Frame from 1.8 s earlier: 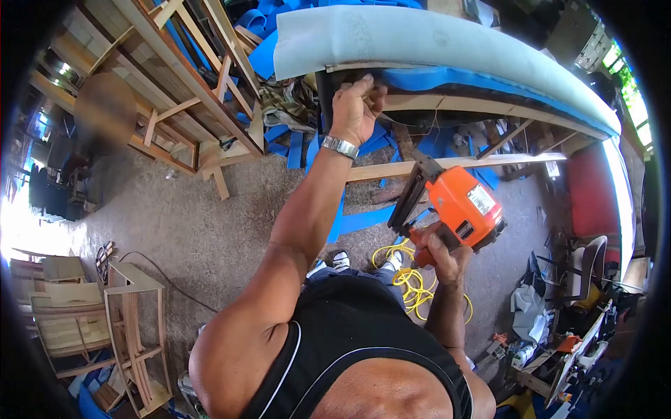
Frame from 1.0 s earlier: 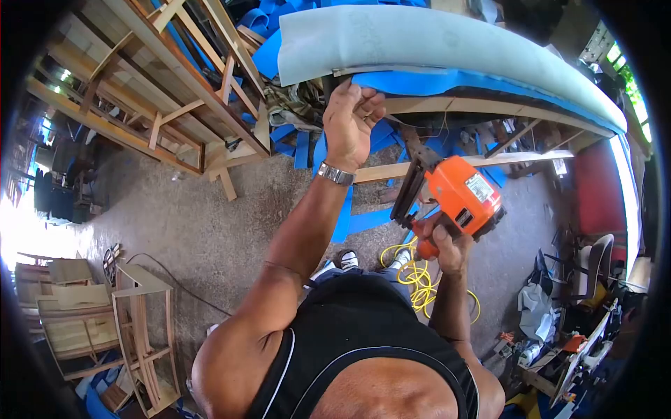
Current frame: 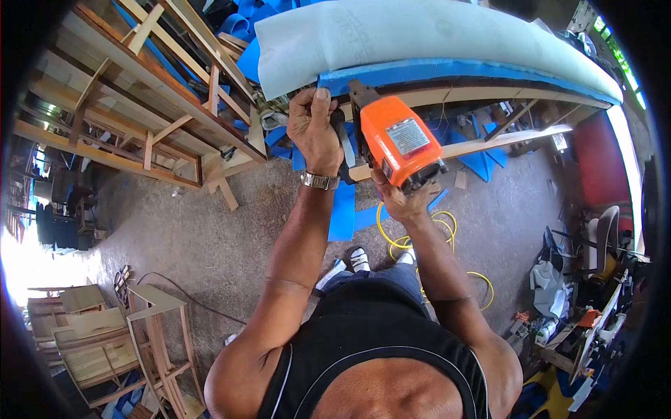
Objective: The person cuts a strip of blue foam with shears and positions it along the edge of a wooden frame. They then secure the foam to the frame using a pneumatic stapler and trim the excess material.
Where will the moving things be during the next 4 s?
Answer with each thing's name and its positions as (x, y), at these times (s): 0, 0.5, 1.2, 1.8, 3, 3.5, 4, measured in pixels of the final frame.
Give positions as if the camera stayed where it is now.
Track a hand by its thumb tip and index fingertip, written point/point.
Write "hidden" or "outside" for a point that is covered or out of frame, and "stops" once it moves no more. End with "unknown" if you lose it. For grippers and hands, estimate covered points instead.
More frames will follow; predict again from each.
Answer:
orange pneumatic stapler: (394, 139) (387, 133) (421, 156) (388, 133) (451, 140) (460, 116) (444, 122)
left hand: (320, 93)/(318, 91) (321, 94)/(318, 92) (360, 95)/(353, 87) (329, 86)/(322, 90) (385, 64)/(380, 23) (388, 68)/(378, 21) (322, 14)/(350, 14)
right hand: (370, 172)/(382, 153) (363, 157)/(366, 144) (376, 187)/(383, 168) (360, 163)/(368, 147) (423, 164)/(433, 156) (437, 136)/(446, 123) (418, 147)/(430, 131)

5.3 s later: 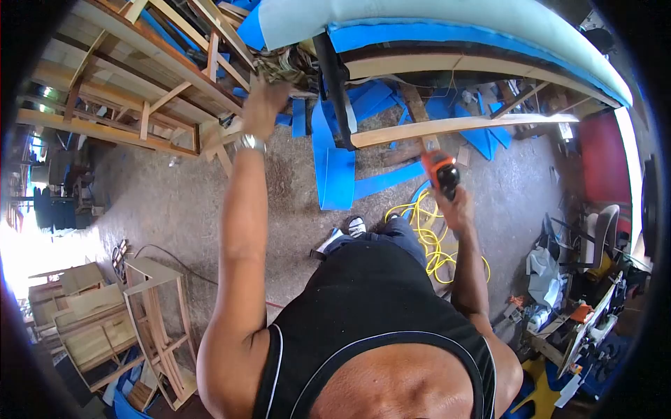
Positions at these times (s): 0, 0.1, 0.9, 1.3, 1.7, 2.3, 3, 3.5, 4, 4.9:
orange pneumatic stapler: (443, 174) (439, 197) (397, 231) (378, 257) (389, 280) (284, 159) outside (400, 4) stops
wide blue foam strip: (331, 168) (331, 168) (331, 168) (331, 168) (334, 166) (236, 207) (244, 113) (247, 70) (268, 22) outside
black-handled shears: hidden hidden outside outside outside outside outside outside outside (313, 21)
left hand: (279, 92)/(279, 88) (278, 154)/(285, 157) (309, 166)/(307, 168) (298, 192)/(293, 192) (334, 185)/(325, 183) (173, 227)/(171, 228) (204, 118)/(206, 115) (201, 44)/(204, 38) outside outside
right hand: (432, 196)/(441, 190) (434, 213)/(442, 206) (380, 233)/(386, 235) (363, 246)/(373, 243) (366, 267)/(380, 264) (264, 153)/(270, 138) outside outside outside (286, 9)/(298, 8)

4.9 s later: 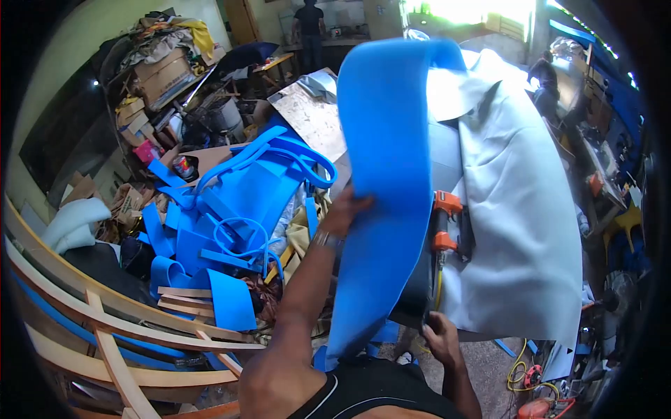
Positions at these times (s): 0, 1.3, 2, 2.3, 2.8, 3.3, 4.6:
wide blue foam strip: (386, 178) (439, 223) (415, 199) (382, 155) (399, 211) (389, 242) (378, 281)
black-handled shears: (428, 309) (420, 346) (416, 258) (446, 294) (403, 368) (410, 383) (440, 377)
left hand: (373, 195)/(372, 175) (429, 102)/(407, 91) (392, 314)/(392, 306) (409, 208)/(404, 204) (394, 253)/(387, 239) (396, 278)/(392, 265) (409, 340)/(400, 333)
right hand: (422, 326)/(423, 314) (408, 357)/(416, 344) (413, 267)/(412, 269) (432, 307)/(438, 293) (401, 382)/(406, 370) (407, 394)/(405, 385) (449, 392)/(445, 390)

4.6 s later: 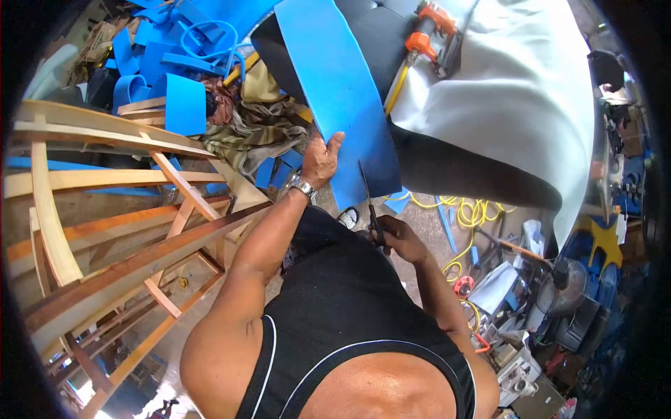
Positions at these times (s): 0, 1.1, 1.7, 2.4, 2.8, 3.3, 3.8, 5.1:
wide blue foam strip: (338, 84) (330, 88) (350, 109) (359, 167) (368, 172) (360, 178) (360, 185) (358, 187)
black-handled shears: (372, 213) (362, 186) (380, 232) (383, 273) (390, 267) (391, 271) (386, 255) (385, 274)
left hand: (343, 134)/(336, 125) (333, 151)/(331, 153) (330, 97)/(307, 86) (366, 219)/(350, 205) (367, 228)/(356, 218) (369, 247)/(361, 233) (370, 264)/(364, 249) (354, 247)/(345, 234)
right hand: (376, 234)/(372, 230) (369, 206)/(367, 207) (382, 256)/(381, 246) (386, 302)/(385, 286) (393, 291)/(391, 283) (397, 285)/(392, 283) (394, 274)/(388, 270) (390, 293)/(387, 289)

